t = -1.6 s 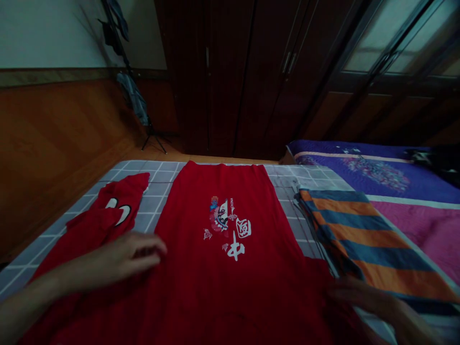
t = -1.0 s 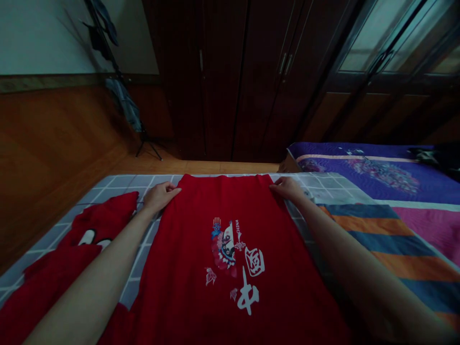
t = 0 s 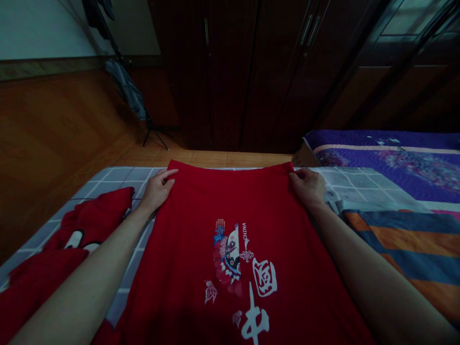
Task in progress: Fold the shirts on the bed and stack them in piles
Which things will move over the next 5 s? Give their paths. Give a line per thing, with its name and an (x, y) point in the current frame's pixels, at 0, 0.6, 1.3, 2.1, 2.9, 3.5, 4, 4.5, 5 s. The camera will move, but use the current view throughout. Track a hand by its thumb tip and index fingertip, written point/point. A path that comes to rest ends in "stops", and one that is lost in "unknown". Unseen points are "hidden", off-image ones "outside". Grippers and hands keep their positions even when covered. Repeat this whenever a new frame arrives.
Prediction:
red T-shirt with Chinese print: (236, 278) (233, 277) (233, 277) (236, 276) (228, 279) (228, 279) (228, 279) (228, 289) (228, 303)
left hand: (175, 180)/(180, 171) (207, 203)/(210, 187) (209, 202)/(207, 183) (209, 201)/(207, 183) (208, 201)/(206, 183) (206, 200)/(205, 183) (205, 199)/(204, 183) outside unknown
right hand: (291, 174)/(292, 175) (263, 186)/(263, 171) (235, 200)/(230, 191) (267, 161)/(267, 163) (278, 199)/(286, 180) (332, 320)/(328, 277) outside outside outside

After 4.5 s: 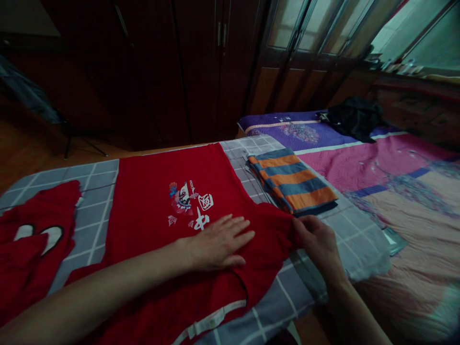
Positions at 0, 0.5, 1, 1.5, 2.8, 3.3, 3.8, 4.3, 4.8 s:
left hand: (244, 264)/(253, 234) (283, 334)/(288, 281) (255, 306)/(264, 292) (230, 241)/(237, 228) unknown
right hand: (292, 220)/(292, 227) (287, 219)/(287, 217) (253, 267)/(243, 258) (270, 268)/(261, 269) outside/(144, 299) outside/(142, 314) outside/(143, 331) (171, 302)/(149, 279) (175, 305)/(151, 277)

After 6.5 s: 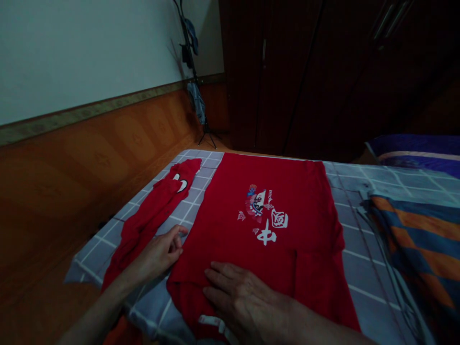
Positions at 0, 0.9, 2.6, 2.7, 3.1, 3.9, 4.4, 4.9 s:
red T-shirt with Chinese print: (260, 225) (257, 227) (256, 219) (256, 224) (257, 227) (257, 223) (253, 218) (254, 220)
left hand: (182, 249)/(190, 235) (169, 297)/(203, 295) (215, 175)/(219, 170) (218, 177)/(220, 173) (217, 181)/(215, 174) (217, 179)/(215, 170) (216, 212)/(214, 215) (178, 230)/(193, 240)
right hand: (220, 319)/(204, 295) outside (327, 192)/(323, 194) unknown

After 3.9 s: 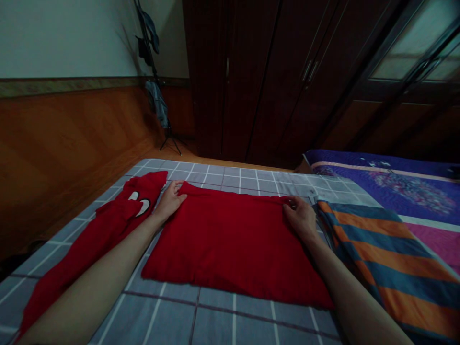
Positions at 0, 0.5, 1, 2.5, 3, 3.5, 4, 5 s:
red T-shirt with Chinese print: (234, 238) (234, 238) (234, 239) (233, 243) (225, 242) (213, 242) (194, 235) (193, 236)
left hand: (188, 194)/(185, 184) (192, 239)/(190, 242) (140, 274)/(163, 281) (224, 308)/(238, 250) (194, 243)/(198, 213) (162, 197)/(172, 194) (172, 207)/(178, 197) (170, 222)/(182, 203)
right hand: (286, 204)/(285, 200) (286, 248)/(273, 232) (338, 297)/(311, 276) (297, 249)/(310, 259) (294, 249)/(301, 253) (280, 223)/(280, 214) unknown

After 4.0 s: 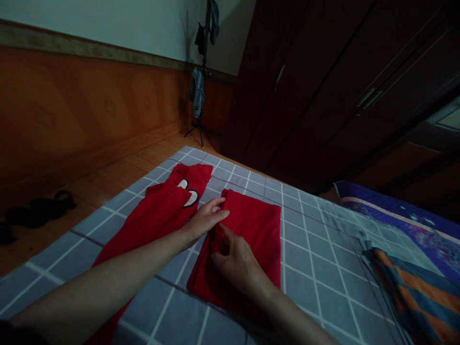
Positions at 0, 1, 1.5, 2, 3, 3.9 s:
left hand: (229, 211)/(227, 200) (221, 225)/(231, 208) (215, 291)/(227, 284) (209, 289)/(208, 289) outside/(283, 314) outside/(282, 344)

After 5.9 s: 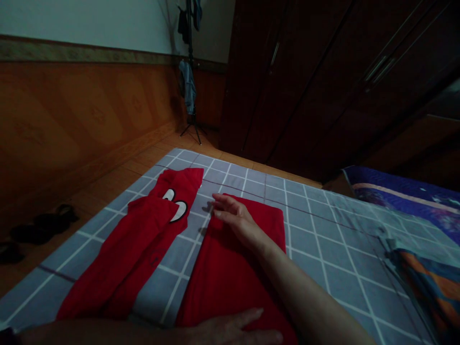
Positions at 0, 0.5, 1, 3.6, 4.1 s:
red T-shirt with Chinese print: (239, 266) (239, 266) (239, 266) (301, 290) hidden
right hand: (215, 218)/(210, 201) (246, 197)/(233, 190) (265, 184)/(251, 185) outside/(384, 317) unknown

